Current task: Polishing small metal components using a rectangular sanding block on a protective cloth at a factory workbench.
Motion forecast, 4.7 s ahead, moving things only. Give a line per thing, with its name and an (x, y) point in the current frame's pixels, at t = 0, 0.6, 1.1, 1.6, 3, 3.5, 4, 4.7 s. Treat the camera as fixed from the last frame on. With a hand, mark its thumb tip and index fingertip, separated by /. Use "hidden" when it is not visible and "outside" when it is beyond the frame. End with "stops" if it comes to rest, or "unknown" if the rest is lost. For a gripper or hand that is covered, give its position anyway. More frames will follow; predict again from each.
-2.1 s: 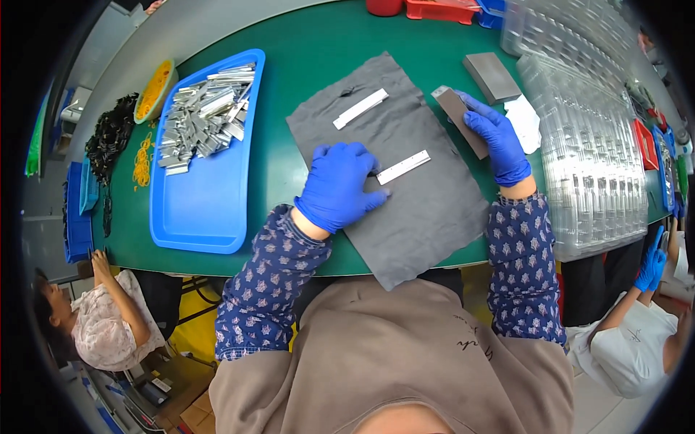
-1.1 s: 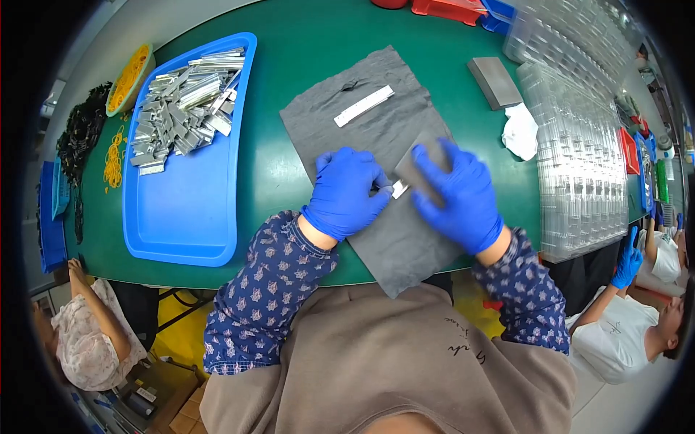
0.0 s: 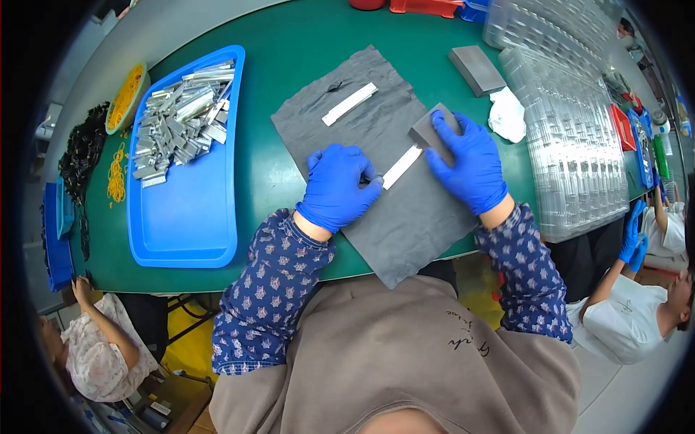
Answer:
gray rectangular sanding block: (440, 137) (461, 122) (461, 121) (429, 135) (441, 121) (418, 146) (406, 165) (410, 155)
small flat silver metal strip: (401, 167) (401, 165) (385, 162) (389, 163) (390, 162) (391, 167) (387, 184) (389, 173)
left hand: (379, 186)/(368, 185) (404, 159)/(421, 156) (375, 190)/(361, 174) (380, 190)/(365, 182) (378, 191)/(363, 185) (372, 183)/(368, 181) stops
right hand: (431, 153)/(436, 113) (458, 123)/(465, 96) (456, 126)/(467, 95) (421, 161)/(412, 121) (435, 139)/(431, 102) (415, 170)/(403, 130) (408, 181)/(396, 143) (410, 175)/(399, 137)

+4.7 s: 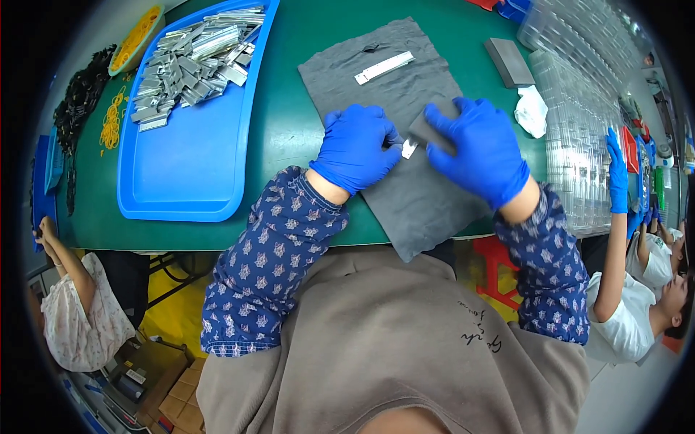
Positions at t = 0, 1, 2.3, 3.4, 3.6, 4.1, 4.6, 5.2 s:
gray rectangular sanding block: (439, 128) (448, 119) (473, 119) (505, 130) (487, 148) (438, 170) (438, 165) (432, 168)
left hand: (396, 151)/(389, 149) (408, 162)/(393, 151) (405, 169)/(389, 156) (422, 134)/(413, 125) (429, 123)/(419, 111) (434, 126)/(425, 117) (439, 127)/(428, 116) unknown
right hand: (436, 148)/(430, 109) (442, 136)/(436, 102) (467, 137)/(477, 96) (503, 137)/(512, 105) (481, 169)/(495, 127) (433, 193)/(439, 144) (435, 193)/(433, 144) (429, 202)/(425, 150)

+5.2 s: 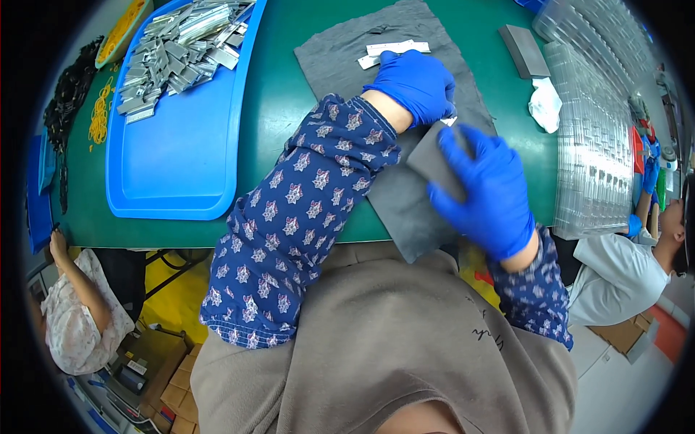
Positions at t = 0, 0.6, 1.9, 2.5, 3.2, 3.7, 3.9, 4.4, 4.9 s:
gray rectangular sanding block: (442, 162) (458, 170) (505, 168) (473, 139) (453, 152) (460, 140) (445, 159) (454, 152) (457, 148)
small flat silver metal strip: hidden (434, 140) (428, 119) (427, 133) (436, 127) (423, 144) (443, 123) (433, 132) (425, 143)
right hand: (437, 197)/(436, 142) (462, 194)/(462, 136) (521, 188)/(506, 141) (467, 158)/(478, 113) (450, 167)/(459, 122) (447, 168)/(456, 120) (438, 178)/(451, 131) (446, 169)/(456, 123) (447, 170)/(454, 124)

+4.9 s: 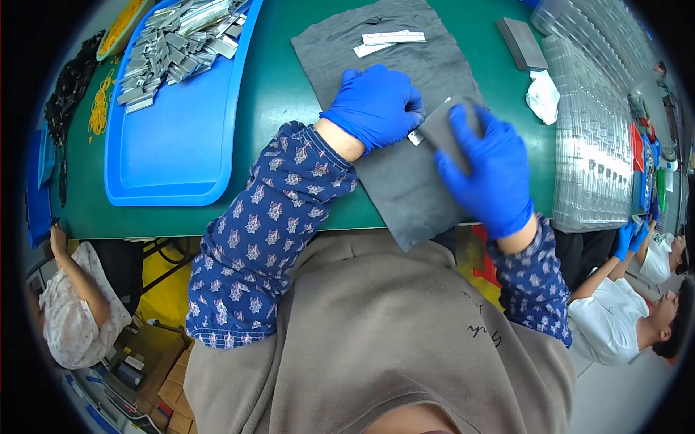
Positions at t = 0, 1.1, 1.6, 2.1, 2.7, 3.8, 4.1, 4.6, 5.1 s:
gray rectangular sanding block: (453, 136) (474, 107) (474, 100) (455, 125) (476, 98) (494, 132) (494, 139) (496, 159) (486, 143)
left hand: (415, 117)/(409, 113) (411, 123)/(407, 120) (410, 124)/(404, 123) (409, 122)/(404, 117) (409, 122)/(404, 115) (409, 137)/(423, 120) (405, 135)/(418, 119) (413, 141)/(412, 121) (415, 159)/(415, 136)
right hand: (443, 158)/(451, 112) (467, 127)/(471, 85) (461, 123)/(468, 83) (450, 142)/(458, 98) (468, 113)/(482, 77) (487, 149)/(504, 111) (483, 161)/(499, 118) (489, 183)/(507, 137) (480, 161)/(492, 118)

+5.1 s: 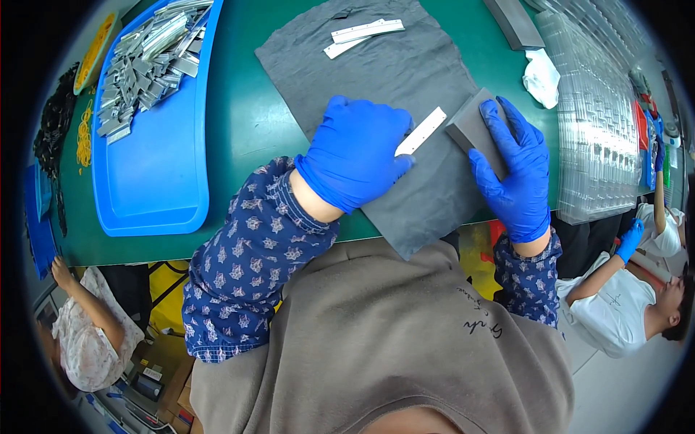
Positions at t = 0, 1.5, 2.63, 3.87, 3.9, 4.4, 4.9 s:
gray rectangular sanding block: (480, 135) (454, 121) (475, 136) (431, 120) (430, 117) (493, 122) (505, 111)
small flat silver metal strip: (420, 132) (415, 139) (411, 138) (390, 132) (389, 131) (423, 127) (427, 117)
left hand: (403, 158)/(401, 132) (403, 158)/(403, 139) (385, 137)/(384, 122) (384, 140)/(384, 124) (382, 139)/(382, 123) (384, 132)/(382, 121) (390, 126)/(379, 124)
right hand: (475, 154)/(485, 107) (455, 133)/(461, 89) (474, 166)/(463, 122) (441, 154)/(425, 111) (442, 150)/(428, 107) (485, 143)/(501, 101) (491, 131)/(511, 89)

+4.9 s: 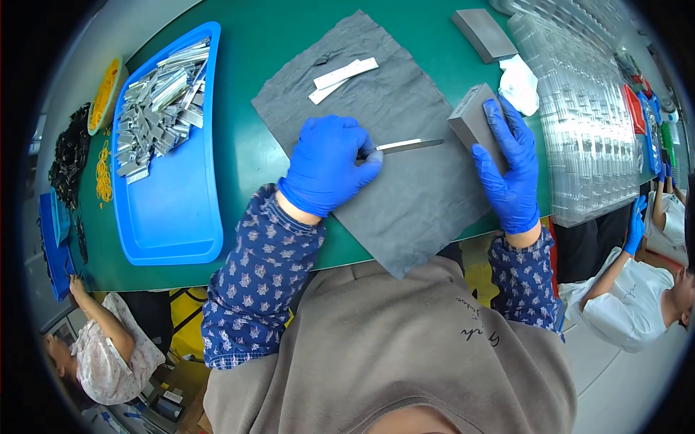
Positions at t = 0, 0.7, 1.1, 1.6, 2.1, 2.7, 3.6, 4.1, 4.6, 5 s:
gray rectangular sanding block: (479, 128) (421, 142) (417, 136) (454, 110) (410, 132) (462, 94) (456, 91) (462, 88) (410, 101) (394, 114)
small flat silver metal strip: (408, 145) hidden hidden (407, 131) (405, 132) (403, 133) (408, 117) (386, 117) (382, 130) (375, 142)
left hand: (375, 159)/(366, 157) (384, 158)/(374, 155) (385, 155)/(374, 154) (386, 155)/(376, 154) (384, 155)/(373, 153) (379, 158)/(368, 155) (379, 123)/(378, 114) (369, 141)/(352, 142) (374, 148)/(360, 147) (375, 149)/(362, 147)
right hand: (469, 150)/(481, 105) (414, 168)/(412, 120) (418, 159)/(410, 116) (436, 137)/(434, 92) (409, 150)/(407, 105) (449, 107)/(461, 71) (447, 102)/(464, 69) (451, 100)/(469, 62) (406, 129)/(394, 88) (396, 137)/(383, 98)

